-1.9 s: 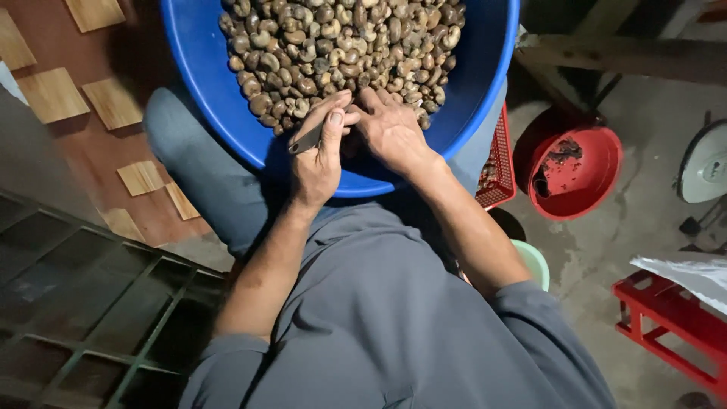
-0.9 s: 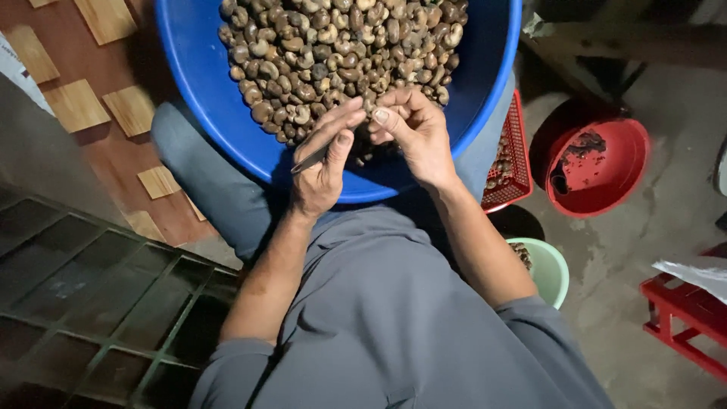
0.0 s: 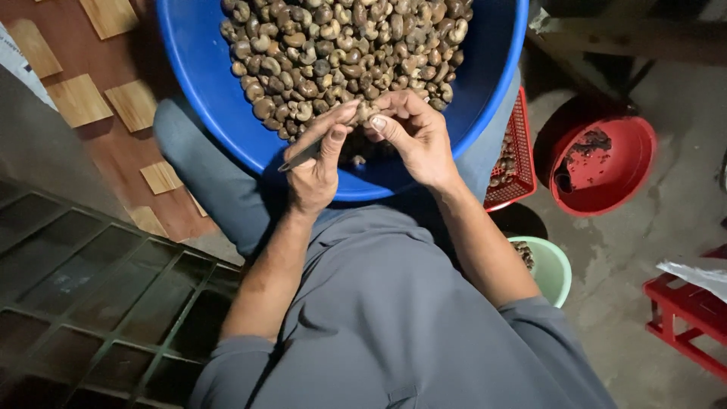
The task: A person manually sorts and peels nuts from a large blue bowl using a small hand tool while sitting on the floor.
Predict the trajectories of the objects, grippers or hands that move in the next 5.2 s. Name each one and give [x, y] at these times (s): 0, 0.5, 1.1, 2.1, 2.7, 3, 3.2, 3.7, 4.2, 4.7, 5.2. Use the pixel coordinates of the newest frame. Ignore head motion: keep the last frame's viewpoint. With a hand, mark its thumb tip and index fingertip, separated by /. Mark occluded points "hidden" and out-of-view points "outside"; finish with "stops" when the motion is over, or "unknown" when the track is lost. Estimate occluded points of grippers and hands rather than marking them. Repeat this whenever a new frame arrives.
left hand: [345, 128]/[355, 111] [344, 125]/[353, 110] [349, 130]/[360, 114] [349, 131]/[362, 116] [345, 130]/[361, 115] [346, 131]/[361, 116] [342, 128]/[358, 114] [349, 128]/[363, 115] [349, 128]/[361, 116] [351, 129]/[364, 118] [332, 120]/[353, 115]

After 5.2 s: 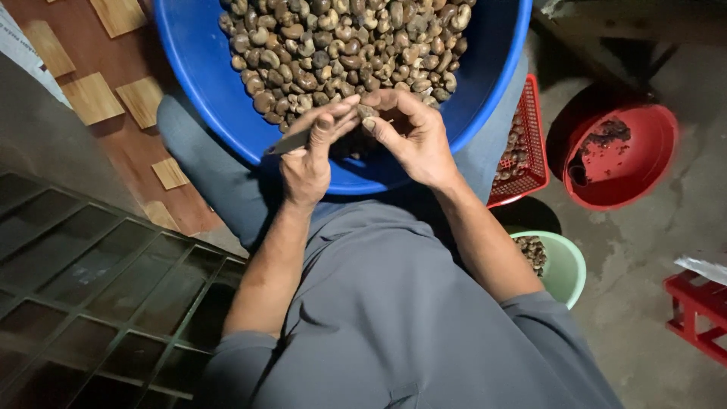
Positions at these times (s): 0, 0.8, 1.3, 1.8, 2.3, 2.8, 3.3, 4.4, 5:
small dark metal peeling knife: [299, 139] [307, 145] [302, 141] [308, 145] [320, 135] [318, 127] [306, 125] [302, 150] [303, 152]
brown cashew nut: [366, 111] [371, 110] [369, 112] [374, 114] [541, 152] hidden hidden hidden hidden
left hand: [327, 115]/[350, 108] [339, 121]/[359, 113] [336, 118]/[354, 109] [346, 124]/[355, 115] [346, 119]/[356, 105] [346, 115]/[351, 100] [334, 115]/[338, 97] [339, 130]/[349, 113] [341, 131]/[347, 113]
right hand: [367, 120]/[367, 101] [369, 120]/[372, 103] [366, 122]/[368, 101] [371, 126]/[373, 102] [531, 159]/[538, 151] [526, 246]/[537, 242] [425, 92]/[427, 83] [371, 120]/[363, 97] [369, 118]/[361, 91]

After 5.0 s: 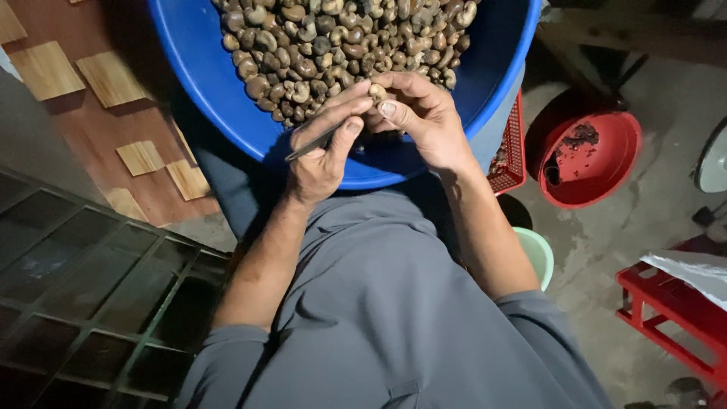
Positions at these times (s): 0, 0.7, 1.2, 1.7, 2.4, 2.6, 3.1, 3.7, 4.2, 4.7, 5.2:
small dark metal peeling knife: [317, 141] [316, 137] [328, 125] [337, 125] [335, 125] [326, 123] [321, 128] [317, 128] [323, 132] stops
left hand: [358, 121]/[366, 102] [358, 117]/[366, 100] [369, 102]/[376, 97] [372, 110]/[378, 95] [370, 113]/[379, 96] [366, 108]/[375, 99] [360, 107]/[370, 95] [360, 107]/[370, 94] [363, 111]/[373, 98] stops

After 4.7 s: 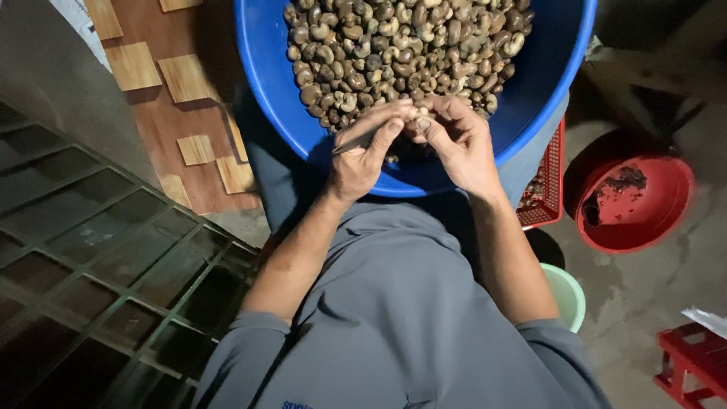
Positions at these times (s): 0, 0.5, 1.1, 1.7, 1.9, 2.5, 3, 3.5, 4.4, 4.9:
small dark metal peeling knife: [362, 139] [358, 139] [362, 139] [376, 128] [375, 128] [355, 126] [354, 121] [360, 135] [359, 142] [353, 141]
pale tan cashew nut: [418, 115] [422, 113] [465, 118] hidden hidden hidden hidden hidden hidden hidden
left hand: [398, 120]/[410, 107] [397, 121]/[411, 110] [402, 122]/[412, 113] [408, 118]/[417, 107] [410, 118]/[418, 108] [384, 113]/[394, 96] [379, 112]/[389, 92] [395, 124]/[409, 109] [401, 130]/[411, 115] [397, 126]/[405, 112]
right hand: [420, 119]/[417, 103] [421, 120]/[423, 101] [465, 124]/[471, 109] [534, 282]/[536, 287] [529, 289]/[534, 288] [438, 108]/[440, 82] [418, 108]/[419, 83] [421, 118]/[422, 96] [415, 125]/[416, 100] [417, 127]/[423, 105]

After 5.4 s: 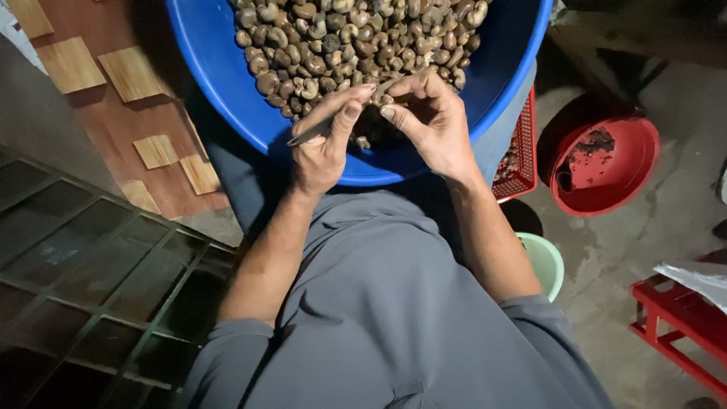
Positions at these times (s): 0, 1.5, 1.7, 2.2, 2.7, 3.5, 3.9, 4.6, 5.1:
left hand: [360, 112]/[368, 94] [366, 117]/[377, 104] [366, 117]/[377, 105] [358, 114]/[369, 99] [370, 122]/[377, 106] [365, 121]/[372, 100] [367, 121]/[377, 104] [360, 115]/[371, 102] [369, 121]/[378, 103]
right hand: [386, 111]/[394, 96] [391, 108]/[400, 94] [391, 109]/[398, 95] [390, 112]/[396, 96] [398, 108]/[400, 84] [390, 114]/[386, 86] [388, 113]/[389, 82] stops

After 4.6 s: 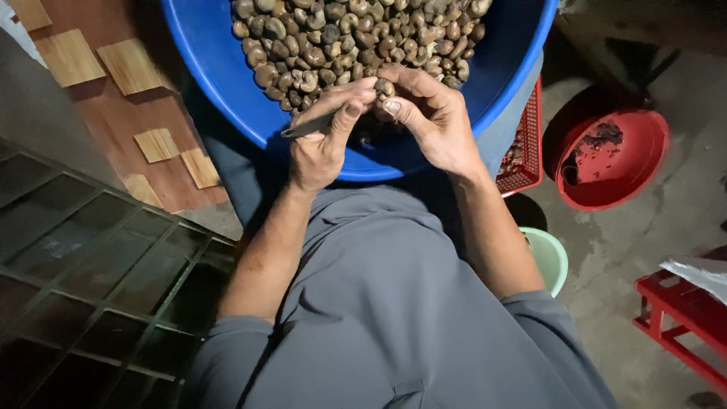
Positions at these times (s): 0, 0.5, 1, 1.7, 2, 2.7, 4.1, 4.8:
small dark metal peeling knife: [314, 124] [322, 130] [318, 131] [319, 128] [318, 127] [318, 123] [328, 118] [274, 141]
left hand: [360, 109]/[370, 96] [369, 115]/[378, 97] [367, 115]/[375, 98] [366, 111]/[374, 97] [366, 111]/[374, 97] [363, 107]/[372, 92] [366, 104]/[375, 91] [307, 124]/[348, 123]
right hand: [388, 106]/[385, 74] [387, 108]/[387, 73] [384, 108]/[387, 78] [382, 108]/[388, 81] [382, 108]/[387, 82] [380, 113]/[388, 85] [511, 260]/[522, 263] [453, 56]/[457, 37]

